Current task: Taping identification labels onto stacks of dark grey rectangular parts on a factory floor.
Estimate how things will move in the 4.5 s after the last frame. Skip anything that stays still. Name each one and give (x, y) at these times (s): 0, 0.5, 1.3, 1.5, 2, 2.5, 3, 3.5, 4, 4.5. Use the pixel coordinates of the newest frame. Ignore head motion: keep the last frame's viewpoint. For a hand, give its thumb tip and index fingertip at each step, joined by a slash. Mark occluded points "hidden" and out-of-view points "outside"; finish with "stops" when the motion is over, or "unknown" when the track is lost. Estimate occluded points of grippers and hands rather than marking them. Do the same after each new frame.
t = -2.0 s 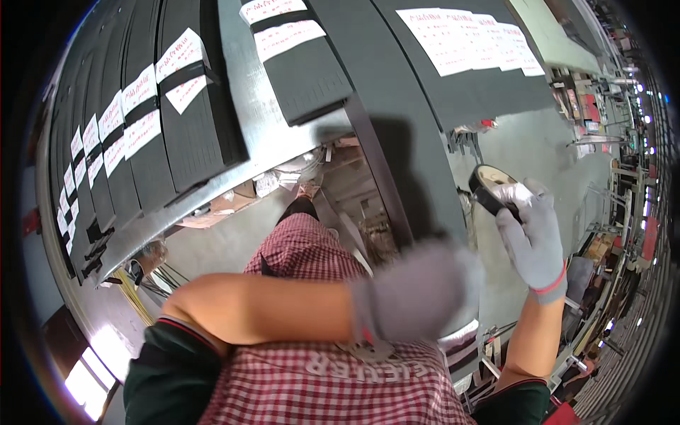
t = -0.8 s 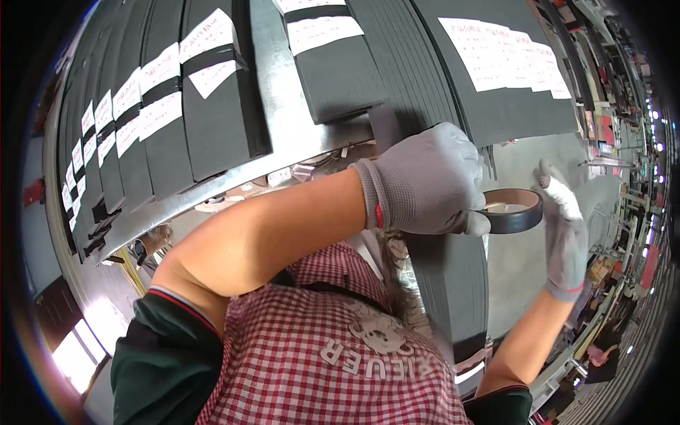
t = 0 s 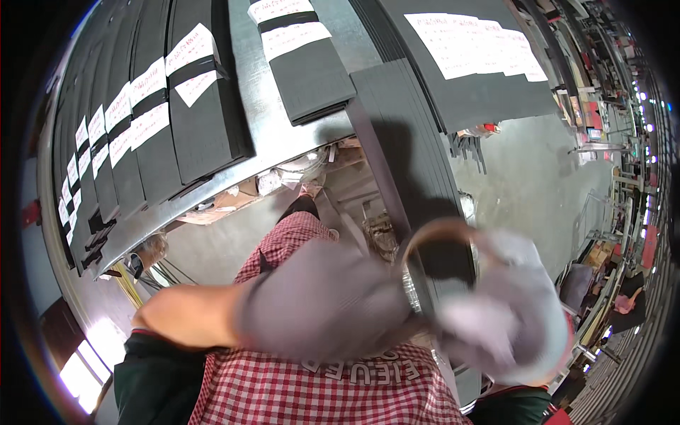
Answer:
roll of black tape: (452, 274) (481, 166) (360, 191) (414, 207) (469, 188) (475, 180) (466, 178) (560, 135) (524, 58) (524, 58)
stack of dark grey strips: (291, 32) (291, 32) (291, 32) (291, 32) (291, 32) (291, 32) (291, 32) outside outside outside
stack of dark grey strips: (425, 212) (425, 212) (436, 204) (428, 227) (439, 253) (439, 253) (439, 253) (439, 253) (423, 216) (365, 103)
left hand: (406, 325)/(381, 308) (380, 183)/(388, 180) (335, 212)/(320, 205) (397, 238)/(396, 218) (437, 202)/(446, 169) (432, 193)/(467, 168) (433, 189)/(457, 172) (336, 2)/(321, 5) (409, 93)/(403, 78) (305, 7)/outside
right hand: (463, 293)/(461, 241) (485, 182)/(478, 178) (408, 205)/(436, 148) (402, 207)/(443, 162) (460, 212)/(464, 201) (466, 189)/(482, 189) (451, 189)/(468, 193) (542, 135)/(552, 132) (465, 298)/(507, 255) (462, 363)/(457, 353)

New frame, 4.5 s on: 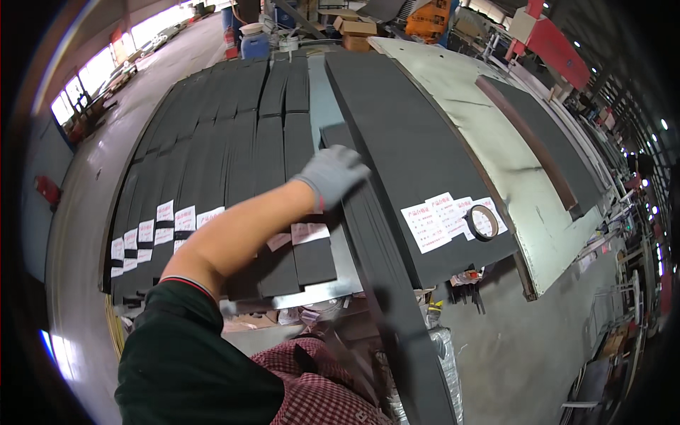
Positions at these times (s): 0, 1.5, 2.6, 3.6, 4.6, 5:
roll of black tape: (482, 222) (482, 248) (439, 374) (452, 321) (442, 249) (458, 249)
stack of dark grey strips: (382, 266) (362, 153) stops
stack of dark grey strips: hidden (425, 269) (413, 215) (413, 215) (414, 235) (423, 221)
white label with red print: (425, 227) (425, 227) (457, 324) stops
left hand: (353, 199)/(372, 184) (470, 223)/(465, 220) (444, 357)/(445, 347) (447, 299)/(443, 293) (432, 233)/(429, 230) (447, 236)/(446, 234)
right hand: outside (446, 286)/(436, 280) (467, 387)/(460, 380) (513, 286)/(509, 286) (485, 285)/(482, 289) (495, 285)/(493, 287)

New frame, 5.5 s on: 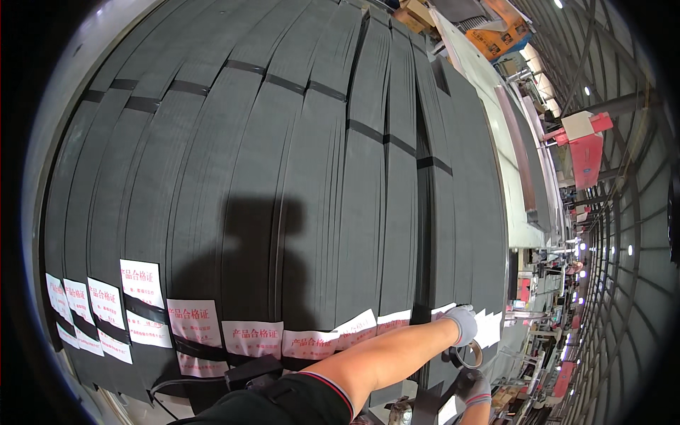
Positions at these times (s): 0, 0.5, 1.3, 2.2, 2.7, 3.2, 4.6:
stack of dark grey strips: (455, 329) (454, 341) (446, 341) (454, 324) stops

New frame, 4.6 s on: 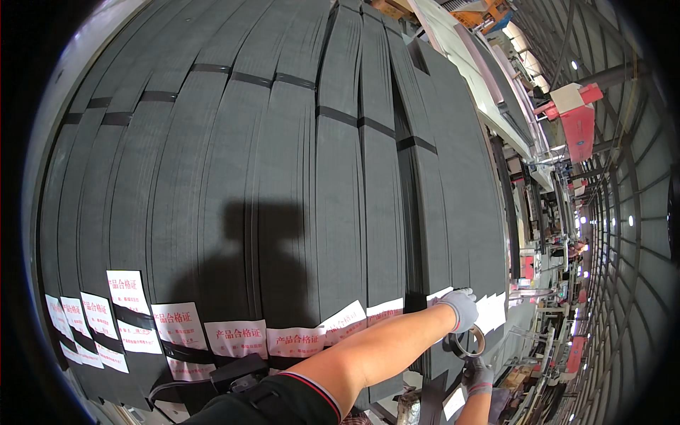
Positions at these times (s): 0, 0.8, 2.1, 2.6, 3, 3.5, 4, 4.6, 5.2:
roll of black tape: (465, 339) (465, 340) (467, 341) (462, 333) (487, 382) outside hidden hidden (477, 397)
stack of dark grey strips: (457, 308) (457, 309) (458, 309) (441, 306) (431, 324) (431, 324) (431, 324) (445, 355) (461, 345)
left hand: (465, 325)/(463, 319) (465, 328)/(462, 318) (465, 324)/(464, 319) (458, 320)/(459, 316) (474, 364)/(468, 357) outside (403, 392)/(401, 390) (407, 383)/(409, 375) (469, 403)/(470, 396)
right hand: (475, 353)/(475, 362) (472, 360)/(472, 362) (473, 363)/(474, 361) (475, 355)/(468, 364) (507, 400)/(506, 383) outside (430, 386)/(424, 382) (431, 398)/(456, 373) (471, 384)/(465, 379)

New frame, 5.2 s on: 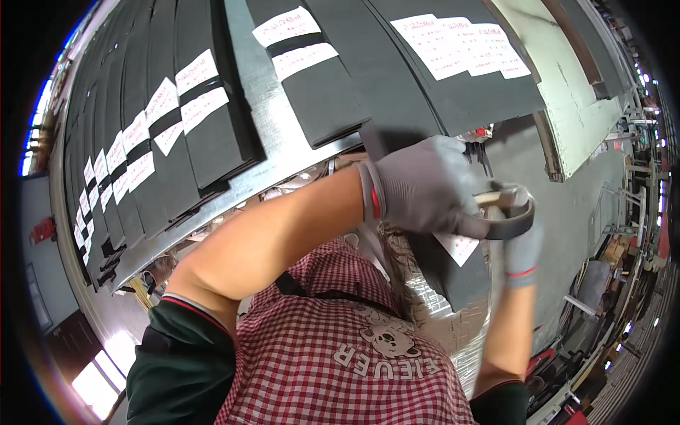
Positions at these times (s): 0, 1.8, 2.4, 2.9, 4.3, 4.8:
roll of black tape: (501, 215) (471, 228) (495, 200) (473, 187) (449, 233) (402, 220)
left hand: (482, 228)/(483, 212) (462, 225)/(452, 208) (451, 215)/(467, 192) (439, 240)/(440, 225) (401, 267)/(381, 254) (395, 203)/(399, 202)
right hand: (503, 196)/(496, 191) (477, 206)/(475, 197) (473, 222)/(490, 217) (465, 197)/(464, 197) (465, 280)/(454, 257) (453, 177)/(444, 173)

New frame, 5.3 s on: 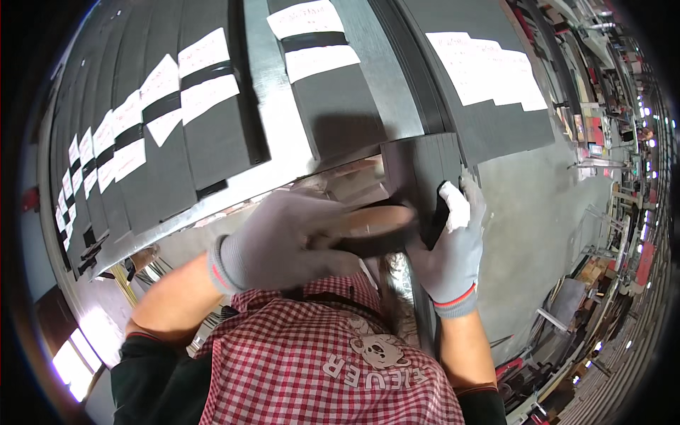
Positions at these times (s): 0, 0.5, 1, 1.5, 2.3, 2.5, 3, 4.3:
roll of black tape: (372, 229) (496, 219) (526, 194) (517, 85) (517, 85) (517, 85) (510, 83) (497, 288)
stack of dark grey strips: (441, 255) (444, 275) (437, 210) (439, 273) (356, 12) outside stops
white label with red print: hidden hidden hidden hidden (387, 73) (386, 45) (364, 28) (364, 28)
white label with red print: (458, 67) (458, 67) (458, 67) (458, 67) (458, 67) (458, 67) (458, 67) (506, 210)
left hand: (359, 264)/(341, 238) (457, 226)/(458, 212) (406, 137)/(405, 130) (441, 278)/(469, 272) (375, 56)/(363, 21) (383, 45)/(374, 0) (510, 57)/(499, 46) (495, 265)/(487, 252)
right hand: (413, 223)/(450, 183) (550, 219)/(533, 208) (511, 207)/(527, 202) (481, 299)/(507, 262) (445, 281)/(474, 244) (458, 291)/(461, 270) (487, 258)/(509, 224) (512, 334)/(515, 313)

